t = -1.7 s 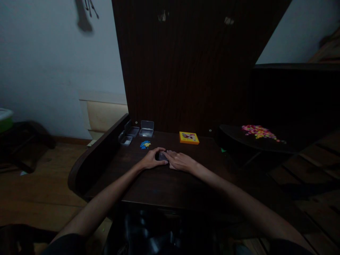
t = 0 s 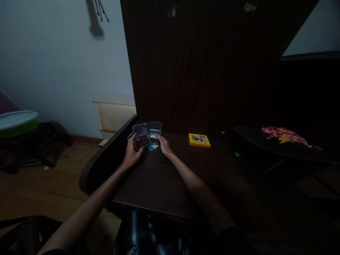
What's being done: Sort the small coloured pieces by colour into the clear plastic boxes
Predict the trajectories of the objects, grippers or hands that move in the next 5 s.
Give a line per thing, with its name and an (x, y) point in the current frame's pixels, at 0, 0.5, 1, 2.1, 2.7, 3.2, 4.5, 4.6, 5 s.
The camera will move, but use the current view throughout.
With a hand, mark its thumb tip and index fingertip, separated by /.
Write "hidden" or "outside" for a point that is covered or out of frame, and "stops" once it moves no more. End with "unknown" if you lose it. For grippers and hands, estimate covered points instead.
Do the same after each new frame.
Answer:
clear hinged plastic box: (142, 141) (146, 138) (150, 140) (156, 140) (156, 140) (157, 141) (152, 139) (150, 138) (156, 133)
left hand: (144, 147)/(137, 134) (144, 147)/(144, 134) (146, 148)/(151, 137) (147, 149)/(154, 140) (145, 150)/(154, 142) (146, 150)/(155, 143) (146, 146)/(149, 135) (146, 144)/(146, 132) (157, 144)/(152, 129)
right hand: (160, 136)/(155, 140) (153, 140)/(149, 143) (154, 138)/(150, 137) (154, 138)/(150, 139) (154, 139)/(150, 139) (155, 140)/(150, 141) (158, 142)/(152, 140) (159, 142)/(154, 138) (161, 145)/(158, 140)

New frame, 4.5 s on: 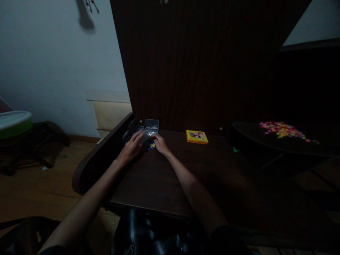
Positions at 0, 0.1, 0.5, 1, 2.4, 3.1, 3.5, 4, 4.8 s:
clear hinged plastic box: (148, 137) (146, 136) (151, 131) (167, 133) (164, 128) stops
yellow hinged plastic case: (197, 137) (197, 137) (197, 137) (197, 137) (192, 136) (191, 144) (192, 145) (190, 146) (192, 142)
left hand: (142, 144)/(145, 133) (142, 143)/(142, 131) (153, 142)/(148, 127) (160, 144)/(156, 131) (158, 145)/(159, 143) (158, 147)/(158, 138) (158, 147)/(160, 143) (158, 148)/(159, 145) (181, 153)/(178, 150)
right hand: (155, 140)/(149, 138) (156, 140)/(150, 136) (158, 143)/(155, 138) (170, 141)/(170, 143) (190, 136)/(188, 133) (192, 155)/(189, 144) (194, 153)/(193, 139) (194, 145)/(195, 138) (202, 141)/(201, 141)

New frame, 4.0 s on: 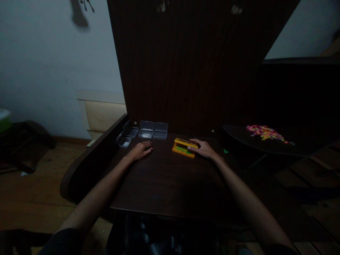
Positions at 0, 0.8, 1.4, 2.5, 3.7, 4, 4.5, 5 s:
yellow hinged plastic case: (185, 148) (187, 144) (181, 141) (166, 134) (155, 141) (154, 142) (160, 138) (173, 139)
bunch of small green pieces: (182, 149) (181, 150) (172, 144) (153, 142) (147, 146) stops
left hand: (153, 150)/(154, 147) (176, 154)/(173, 152) (164, 148)/(165, 141) (153, 152)/(147, 139) (153, 150)/(149, 140) (154, 151)/(149, 139) (154, 152)/(150, 140) (157, 153)/(158, 142)
right hand: (189, 147)/(189, 140) (196, 143)/(195, 143) (183, 143)/(185, 138) (164, 139)/(165, 135) (155, 147)/(154, 146) (155, 148)/(154, 146) (159, 143)/(159, 143) unknown

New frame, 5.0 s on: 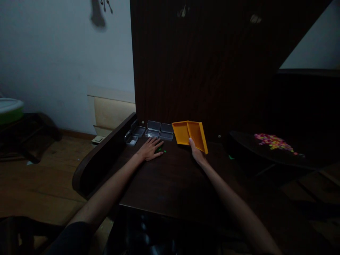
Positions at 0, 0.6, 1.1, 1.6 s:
yellow hinged plastic case: (180, 141) (192, 144) (188, 141) (186, 139)
left hand: (163, 154)/(163, 143) (163, 153)/(166, 146) (164, 154)/(166, 153) (165, 153)/(162, 143)

